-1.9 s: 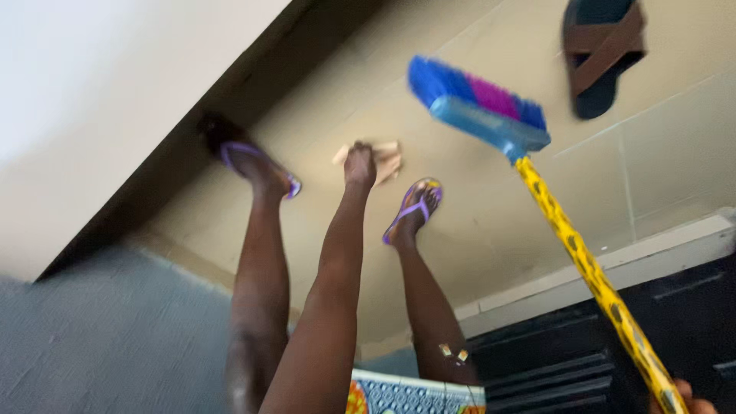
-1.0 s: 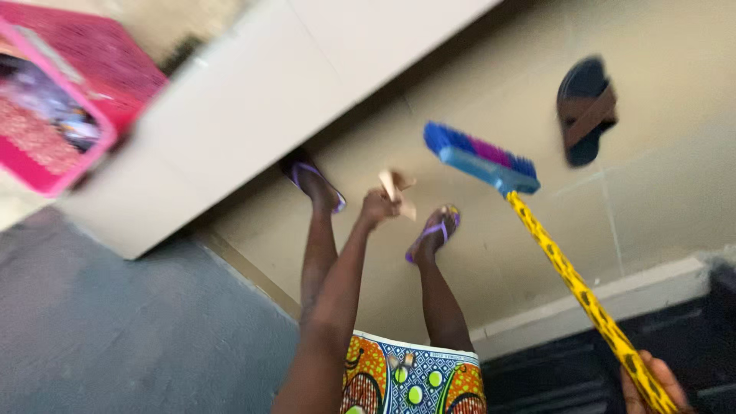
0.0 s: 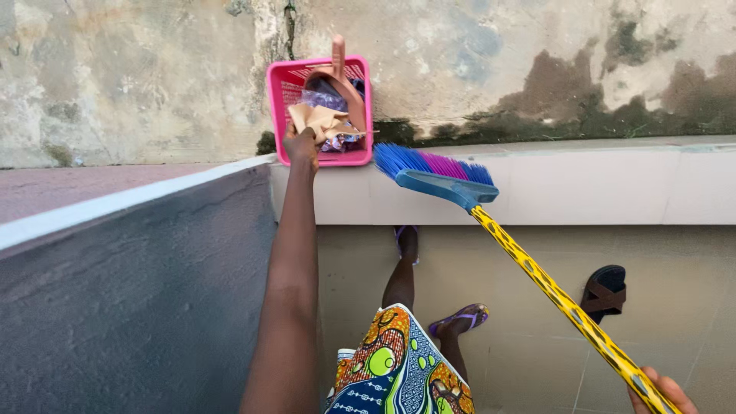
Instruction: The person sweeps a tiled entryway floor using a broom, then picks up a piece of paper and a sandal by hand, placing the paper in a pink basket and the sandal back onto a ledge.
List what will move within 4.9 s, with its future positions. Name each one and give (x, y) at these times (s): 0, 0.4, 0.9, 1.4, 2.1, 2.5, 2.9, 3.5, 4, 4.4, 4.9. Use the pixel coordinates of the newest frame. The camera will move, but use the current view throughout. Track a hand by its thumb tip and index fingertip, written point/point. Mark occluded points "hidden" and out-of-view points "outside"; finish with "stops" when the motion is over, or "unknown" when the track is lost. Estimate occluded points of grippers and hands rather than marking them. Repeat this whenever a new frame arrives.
yellow-handled broom with blue head: (541, 279) (535, 280) (630, 381) outside (657, 310) (659, 284) (698, 300) outside outside outside outside
black sandal with brown cross straps: (603, 294) (603, 294) (603, 294) (603, 294) (603, 294) (603, 294) (606, 307) outside outside outside outside
left hand: (314, 131)/(308, 117) (313, 136)/(308, 140) (390, 169)/(374, 157) (599, 353)/(597, 333) (677, 320)/(653, 312) (679, 278)/(654, 277) (726, 284)/(700, 298) outside outside outside outside
right hand: (684, 377)/(648, 373) (673, 377)/(633, 370) outside outside (705, 381)/(701, 366) (592, 294)/(577, 297) (614, 318)/(597, 315) outside outside outside outside

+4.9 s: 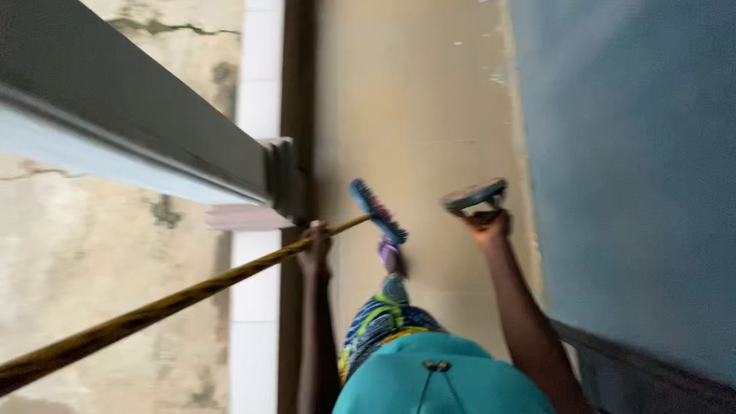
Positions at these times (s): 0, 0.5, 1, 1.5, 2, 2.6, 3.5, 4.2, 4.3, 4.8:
yellow-handled broom with blue head: (292, 250) (301, 118) (320, 37) outside outside outside outside outside outside outside
black sandal with brown cross straps: (475, 198) (496, 98) outside outside outside outside outside stops
left hand: (315, 227)/(323, 229) (325, 96)/(331, 102) (332, 16)/(338, 22) outside outside outside outside outside outside outside
right hand: (492, 205)/(490, 213) (515, 106)/(501, 98) outside outside outside outside outside outside outside outside

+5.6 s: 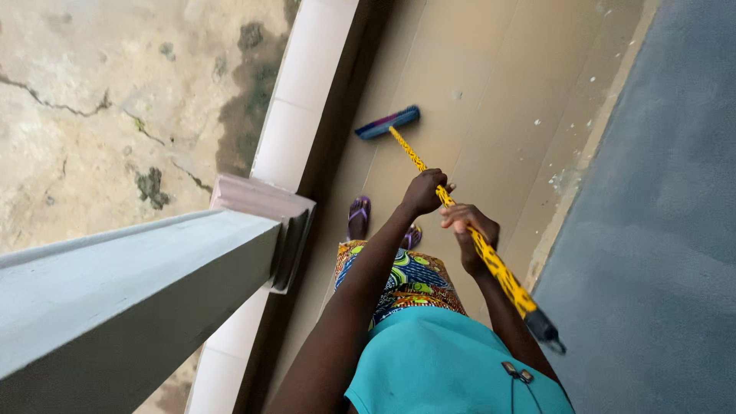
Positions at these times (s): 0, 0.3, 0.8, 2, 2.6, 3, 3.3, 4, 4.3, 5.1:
yellow-handled broom with blue head: (439, 191) (433, 216) (406, 169) (395, 240) (428, 204) (460, 268) (476, 227) (506, 263) (533, 229) (609, 302)
left hand: (452, 189)/(441, 189) (449, 223)/(441, 223) (426, 176)/(420, 172) (412, 239)/(404, 240) (437, 211)/(435, 199) (470, 262)/(460, 260) (481, 226)/(476, 221) (505, 267)/(500, 261) (522, 243)/(526, 232) (585, 293)/(582, 286)
right hand: (464, 221)/(462, 230) (454, 229)/(454, 247) (426, 201)/(421, 210) (412, 251)/(419, 270) (462, 236)/(454, 250) (497, 298)/(493, 317) (518, 275)/(507, 290) (579, 305)/(559, 323) (572, 275)/(552, 286) (672, 357)/(649, 350)

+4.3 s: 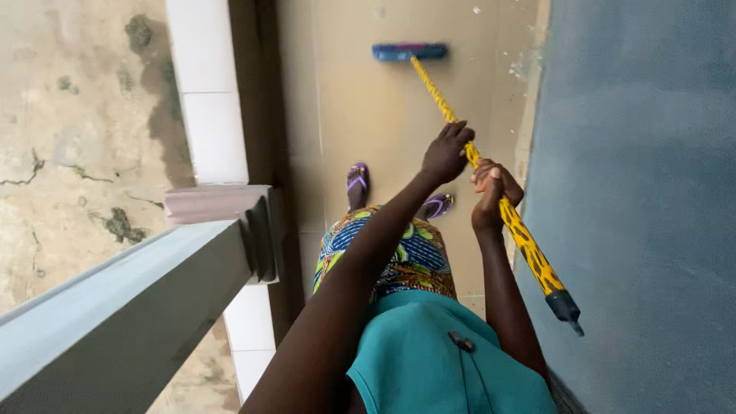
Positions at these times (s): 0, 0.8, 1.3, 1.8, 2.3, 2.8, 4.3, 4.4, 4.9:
yellow-handled broom with blue head: (462, 136) (568, 183) (590, 245) (610, 148) (645, 186) (624, 154) (628, 252) (624, 254) (623, 315)
left hand: (467, 153)/(467, 140) (550, 181)/(546, 175) (567, 241)/(559, 237) (575, 166)/(583, 152) (609, 202)/(595, 196) (603, 175)/(590, 165) (599, 241)/(597, 234) (589, 241)/(591, 234) (600, 305)/(591, 296)
right hand: (498, 175)/(486, 193) (631, 221)/(608, 222) (684, 275)/(663, 294) (685, 194)/(659, 206) outside (732, 182)/(704, 200) (714, 321)/(692, 322) (702, 321)/(681, 327) (721, 386)/(697, 397)

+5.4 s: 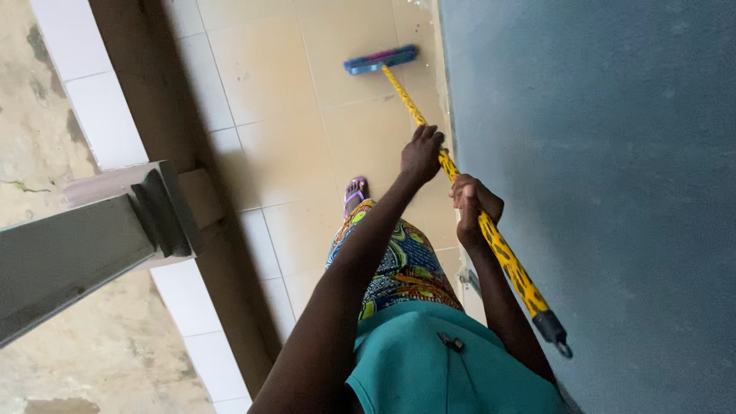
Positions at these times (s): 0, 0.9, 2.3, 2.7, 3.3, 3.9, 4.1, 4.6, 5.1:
yellow-handled broom with blue head: (438, 151) (410, 118) (380, 209) (391, 177) (423, 222) (489, 275) (502, 281) (495, 261) (503, 277)
left hand: (445, 152)/(441, 145) (426, 138)/(427, 126) (404, 199)/(394, 201) (407, 181)/(406, 166) (443, 217)/(435, 213) (490, 266)/(486, 257) (503, 272)/(495, 265) (489, 249)/(486, 240) (504, 259)/(495, 254)
right hand: (474, 192)/(465, 207) (420, 153)/(415, 157) (393, 249)/(394, 263) (400, 232)/(401, 247) (452, 288)/(445, 298) (532, 325)/(518, 336) (562, 350)/(547, 355) (544, 324)/(533, 334) (564, 344)/(544, 347)

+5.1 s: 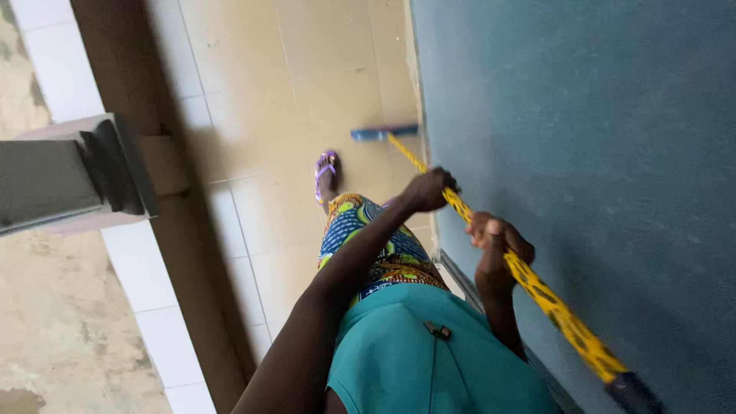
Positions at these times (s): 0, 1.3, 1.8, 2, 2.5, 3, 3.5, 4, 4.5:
yellow-handled broom with blue head: (447, 193) (328, 122) (308, 134) (271, 108) (296, 175) (252, 156) (275, 203) (150, 141) (142, 178)
left hand: (456, 193)/(449, 191) (349, 138)/(350, 124) (350, 145)/(340, 144) (311, 115)/(300, 108) (334, 169)/(327, 171) (285, 161)/(280, 144) (308, 189)/(305, 192) (207, 147)/(202, 133) (209, 177)/(206, 181)
right hand: (492, 222)/(476, 236) (330, 141)/(332, 156) (284, 139)/(295, 164) (251, 128)/(263, 139) (271, 183)/(281, 202) (228, 193)/(243, 195) (255, 227)/(267, 240) (95, 173)/(118, 177) (55, 200)/(80, 217)

